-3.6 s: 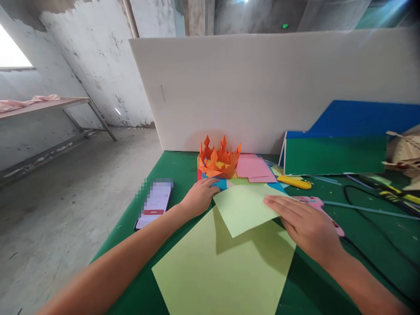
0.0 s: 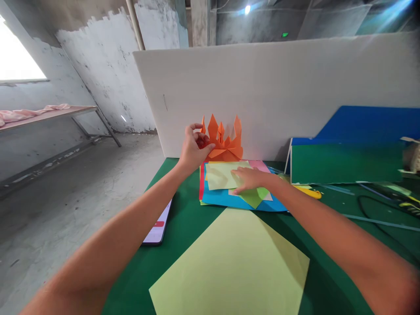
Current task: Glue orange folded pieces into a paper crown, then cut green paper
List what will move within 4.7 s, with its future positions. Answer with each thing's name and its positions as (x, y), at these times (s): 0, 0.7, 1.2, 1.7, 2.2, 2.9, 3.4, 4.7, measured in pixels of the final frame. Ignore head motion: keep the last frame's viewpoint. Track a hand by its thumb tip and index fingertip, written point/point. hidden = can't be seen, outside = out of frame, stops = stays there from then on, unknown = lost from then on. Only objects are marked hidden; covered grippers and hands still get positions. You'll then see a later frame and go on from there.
orange paper crown: (222, 143) (213, 147) (212, 146) (216, 147) (216, 155) (215, 161) (219, 166) (215, 170)
small pale green paper: (227, 174) (224, 172) (228, 165) (223, 173) (237, 173) stops
blue paper sheet: (226, 199) (226, 199) (226, 199) (226, 199) (226, 199) (218, 192) (220, 190) (235, 198)
left hand: (212, 147)/(203, 130) (206, 150)/(197, 134) (205, 149)/(194, 133) (209, 151)/(200, 134) (209, 157)/(202, 141) (210, 163)/(204, 151) (212, 170)/(208, 158) (219, 187)/(217, 182)
right hand: (235, 193)/(231, 172) (229, 190)/(223, 166) (236, 169)/(230, 162) (235, 196)/(225, 171) (232, 210)/(221, 190) (232, 201)/(228, 196) (231, 199)/(230, 193) outside/(220, 281)

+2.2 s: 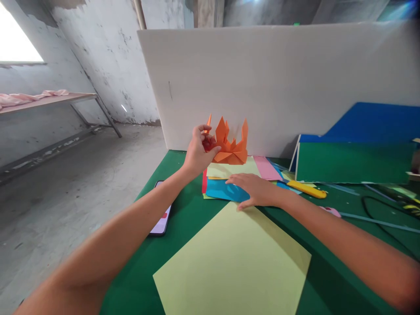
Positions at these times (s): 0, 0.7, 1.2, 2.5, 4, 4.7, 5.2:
orange paper crown: (228, 145) (225, 152) (228, 158) (222, 162) (213, 118) (224, 140) (225, 125)
large pale yellow-green sheet: (233, 262) (233, 262) (233, 262) (228, 264) (255, 174) (230, 175) (240, 172)
blue paper sheet: (226, 191) (224, 185) (225, 184) (242, 192) stops
left hand: (217, 149)/(211, 131) (217, 155)/(212, 142) (218, 163)/(215, 150) (225, 180)/(223, 175) (206, 136)/(201, 121) (217, 154)/(213, 146) (217, 142)/(212, 131)
right hand: (237, 204)/(226, 184) (238, 195)/(233, 190) (236, 193)/(235, 187) outside/(226, 273) (302, 151)/(297, 136) (238, 196)/(237, 172) (280, 168)/(260, 154)

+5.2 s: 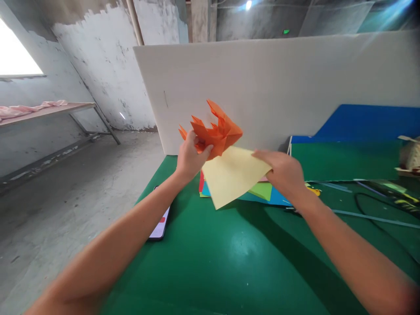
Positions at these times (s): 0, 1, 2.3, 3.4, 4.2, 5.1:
orange paper crown: (215, 132) (230, 165) (228, 160) stops
large pale yellow-green sheet: (233, 174) (237, 172) (251, 167) stops
blue paper sheet: (253, 198) (235, 190) (244, 181) (244, 183) (238, 180) (236, 173)
left hand: (209, 147)/(204, 138) (222, 174)/(227, 161) (207, 178)/(210, 177) (214, 187)/(213, 187) (211, 181)/(211, 184) (212, 186)/(215, 183)
right hand: (269, 170)/(251, 157) (249, 188)/(245, 188) (240, 197)/(234, 198) (246, 191)/(240, 190) (242, 186)/(241, 190) (243, 181)/(239, 183)

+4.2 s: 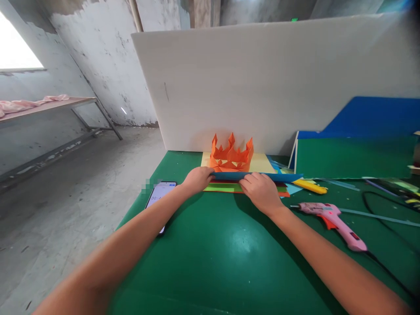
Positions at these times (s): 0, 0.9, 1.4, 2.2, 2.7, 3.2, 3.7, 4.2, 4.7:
blue paper sheet: (241, 177) (240, 170) (240, 176) (249, 171) (248, 167) (239, 168) (253, 177) (268, 205) (268, 205)
bright green paper sheet: (226, 186) (226, 186) (226, 186) (232, 185) (231, 178) (239, 174) (261, 243) (246, 273) (232, 303)
left hand: (213, 177)/(213, 180) (214, 183)/(217, 180) (216, 186)/(218, 181) (215, 175)/(218, 177) (218, 169)/(217, 177) (219, 205)/(222, 176) (214, 193)/(223, 183) (205, 204)/(218, 202) (196, 207)/(204, 211)
right hand: (245, 183)/(244, 187) (247, 177)/(242, 179) (245, 182)/(241, 186) (240, 196)/(241, 199) (244, 184)/(243, 191) (250, 167)/(253, 173) (293, 297)/(278, 294) unknown

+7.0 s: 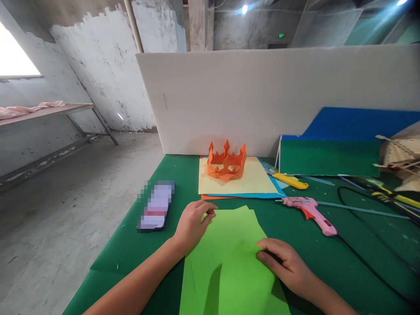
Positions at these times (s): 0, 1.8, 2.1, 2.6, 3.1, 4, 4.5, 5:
bright green paper sheet: (233, 261) (257, 257) (241, 247) (239, 254) (233, 252) stops
left hand: (212, 214)/(217, 210) (259, 233)/(255, 220) (231, 202)/(223, 195) (226, 212)/(219, 206) (227, 214)/(221, 208) (223, 216)/(222, 213) (222, 216)/(223, 212) (217, 212)/(213, 201)
right hand: (257, 254)/(260, 262) (318, 275)/(312, 277) (280, 218)/(278, 227) (255, 214)/(252, 212) (258, 211)/(260, 195) (245, 225)/(248, 205) (244, 224)/(248, 206) (246, 221)/(253, 200)

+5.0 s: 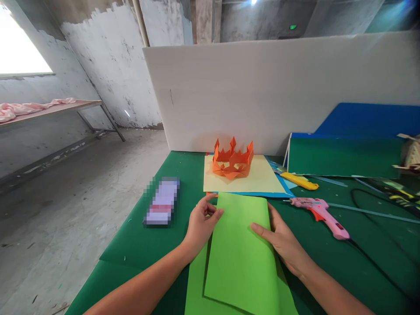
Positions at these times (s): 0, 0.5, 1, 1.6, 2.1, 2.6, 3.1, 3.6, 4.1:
bright green paper sheet: (241, 252) (233, 252) stops
left hand: (223, 209)/(219, 198) (220, 210)/(221, 211) (215, 212)/(215, 211) (214, 226)/(211, 222) (213, 224)/(210, 220) (213, 222)/(212, 217) (214, 222)/(212, 219) (214, 220)/(213, 216) (215, 219)/(212, 214)
right hand: (254, 220)/(261, 199) (239, 252)/(223, 236) (238, 254)/(224, 236) (238, 254)/(224, 237) (238, 253)/(224, 238) (238, 254)/(223, 237) (238, 255)/(223, 236) (237, 254)/(223, 233) (246, 241)/(233, 223)

